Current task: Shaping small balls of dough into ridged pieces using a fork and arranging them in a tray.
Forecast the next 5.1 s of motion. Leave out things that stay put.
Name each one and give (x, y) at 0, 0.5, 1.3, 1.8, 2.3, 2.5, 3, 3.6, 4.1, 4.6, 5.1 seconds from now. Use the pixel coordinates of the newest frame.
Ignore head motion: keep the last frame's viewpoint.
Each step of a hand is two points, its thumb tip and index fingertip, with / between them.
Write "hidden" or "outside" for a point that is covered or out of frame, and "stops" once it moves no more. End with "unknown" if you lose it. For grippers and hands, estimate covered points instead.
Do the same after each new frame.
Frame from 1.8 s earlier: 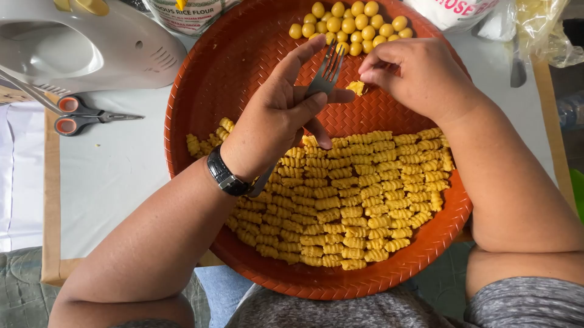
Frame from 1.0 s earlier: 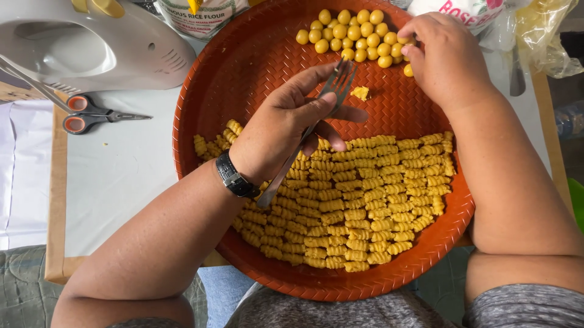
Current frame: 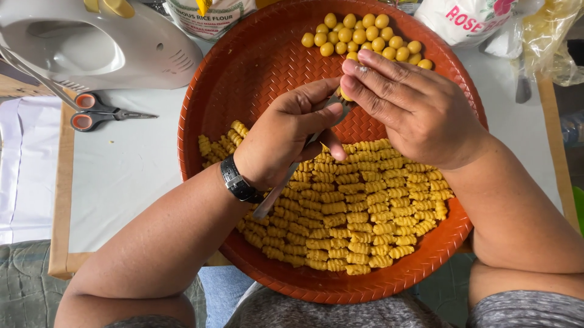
yellow dough ball: (346, 93) (344, 90) (347, 90) (356, 88) (359, 90) (357, 90) (359, 93) (354, 83) (358, 84) (359, 88) (350, 85)
left hand: (344, 110)/(361, 82) (345, 108)/(362, 80) (345, 109)/(362, 71) (350, 112)/(369, 71) (352, 116)/(372, 74) (351, 115)/(371, 74) (356, 117)/(374, 73) (348, 110)/(366, 73) (353, 113)/(371, 74) (354, 115)/(374, 78) (349, 110)/(370, 89)
right hand: (379, 95)/(345, 81) (385, 88)/(339, 86) (382, 89)/(345, 73) (389, 81)/(362, 65) (390, 85)/(364, 66) (389, 84)/(366, 70) (379, 98)/(360, 75) (395, 81)/(352, 85) (384, 89)/(352, 85) (378, 87)/(363, 69) (401, 73)/(353, 68)

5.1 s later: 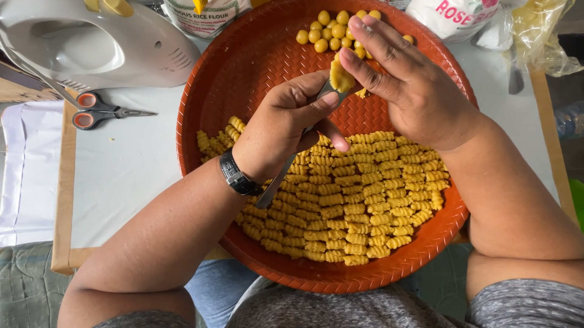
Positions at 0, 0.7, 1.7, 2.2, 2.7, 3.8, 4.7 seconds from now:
metal fork: (304, 137) (303, 135) (308, 136) (308, 135) (312, 137) (327, 155) (326, 153)
yellow dough ball: (341, 75) (342, 68) (351, 74) (350, 73) (351, 76) (369, 86) (370, 83)
left hand: (341, 99)/(361, 79) (339, 97)/(357, 76) (343, 104)/(364, 81) (343, 105)/(365, 81) (345, 104)/(366, 77) (355, 137)/(379, 99) (357, 139)/(379, 98)
right hand: (391, 64)/(342, 58) (397, 73)/(336, 76) (385, 63)/(368, 43) (397, 51)/(382, 23) (391, 60)/(377, 28) (363, 104)/(382, 19) (367, 97)/(396, 11)

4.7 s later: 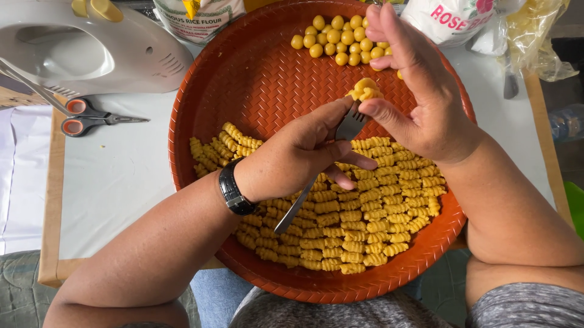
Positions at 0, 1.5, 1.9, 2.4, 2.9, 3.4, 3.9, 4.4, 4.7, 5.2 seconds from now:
metal fork: (321, 160) (323, 162) (322, 161) (320, 160) (305, 145) (285, 119) (279, 111) (277, 107) (277, 105) (290, 124)
yellow dough ball: (365, 90) (361, 85) (364, 82) (369, 78) (388, 52) (353, 93) (305, 125) hidden hidden hidden
left hand: (352, 147)/(374, 105) (350, 150)/(360, 82) (349, 150)/(361, 84) (347, 152)/(359, 85) (329, 128)/(323, 54) (295, 90)/(271, 30) (285, 76)/(269, 14) (284, 75)/(269, 12) (285, 75)/(269, 12) (306, 94)/(300, 37)
right hand: (362, 104)/(390, 18) (366, 88)/(364, 70) (370, 85)/(367, 68) (368, 98)/(363, 58) (395, 57)/(380, 45) (361, 95)/(343, 79) (305, 128)/(299, 122) (293, 134)/(304, 141) (295, 131)/(295, 139) (396, 37)/(385, 35)

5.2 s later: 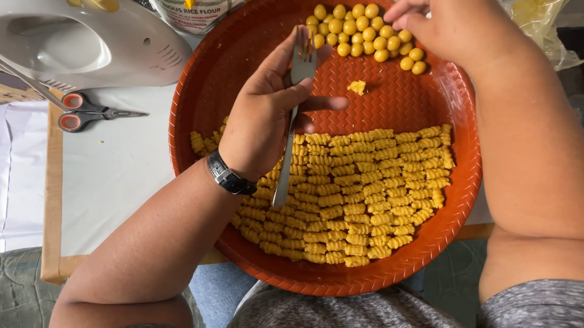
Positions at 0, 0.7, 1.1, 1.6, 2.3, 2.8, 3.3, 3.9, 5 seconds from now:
metal fork: (293, 117) (294, 122) (296, 124) (298, 132) (295, 132) (297, 134) (298, 133) stops
yellow dough ball: (405, 36) (395, 28) (389, 24) (331, 72) (328, 65) (334, 65) (339, 64) (334, 75) (339, 65)
left hand: (310, 85)/(303, 27) (314, 82)/(315, 38) (322, 88)/(328, 43) (331, 93)/(344, 55) (328, 89)/(340, 50) (330, 93)/(342, 45) (330, 94)/(345, 49) (332, 92)/(347, 49) (336, 92)/(348, 49)
right hand: (400, 26)/(388, 24) (390, 32)/(391, 22) (391, 30)/(392, 16) (351, 72)/(327, 62) (370, 56)/(326, 57) (368, 56)/(328, 44) (379, 49)/(339, 37) (367, 61)/(325, 53) (370, 60)/(327, 58)

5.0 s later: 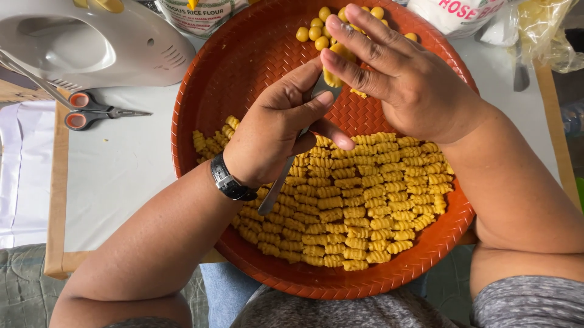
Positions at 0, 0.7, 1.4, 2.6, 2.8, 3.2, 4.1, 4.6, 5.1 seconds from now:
metal fork: (301, 137) (302, 136) (301, 136) (318, 146) (318, 147) stops
yellow dough ball: (337, 67) (341, 70) (341, 66) (359, 79) (357, 73) (359, 72) (363, 71) (360, 68) (355, 66)
left hand: (336, 95)/(350, 52) (338, 99)/(353, 52) (337, 97)/(352, 52) (349, 130)/(362, 65) (347, 129)/(361, 62) (347, 128)/(357, 64) (351, 130)/(358, 65) (349, 127)/(355, 64) (350, 125)/(358, 63)
right hand: (372, 63)/(328, 61) (367, 66)/(343, 43) (376, 49)/(345, 31) (341, 107)/(355, 12) (347, 95)/(357, 9) (353, 90)/(368, 4) (359, 83)/outside (356, 86)/(368, 59) (354, 73)/(358, 66)

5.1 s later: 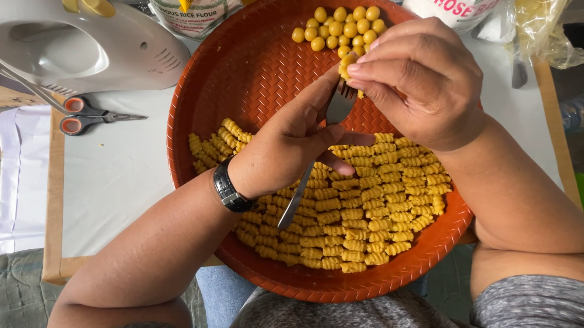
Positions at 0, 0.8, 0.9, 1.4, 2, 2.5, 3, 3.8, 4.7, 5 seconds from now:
metal fork: (318, 151) (318, 151) (319, 151) (319, 152) (318, 150) (319, 148) (290, 115) (283, 110) (299, 130) (308, 145)
yellow dough ball: (349, 67) (348, 66) (349, 64) (352, 65) (361, 56) (364, 52) (362, 50) (403, 130) stops
left hand: (346, 127)/(353, 64) (345, 133)/(345, 57) (346, 134)/(348, 59) (347, 137)/(350, 61) (346, 138)/(350, 61) (345, 139)/(353, 65) (306, 93)/(289, 21) (297, 85)/(274, 20) (326, 107)/(307, 39) (342, 131)/(328, 55)
right hand: (348, 75)/(352, 68) (352, 78)/(352, 53) (353, 69)/(355, 56) (361, 64)/(359, 47) (365, 72)/(362, 32) (373, 62)/(363, 30) (368, 65)/(358, 34) (408, 129)/(397, 128) (366, 66)/(346, 41) (356, 124)/(335, 87)

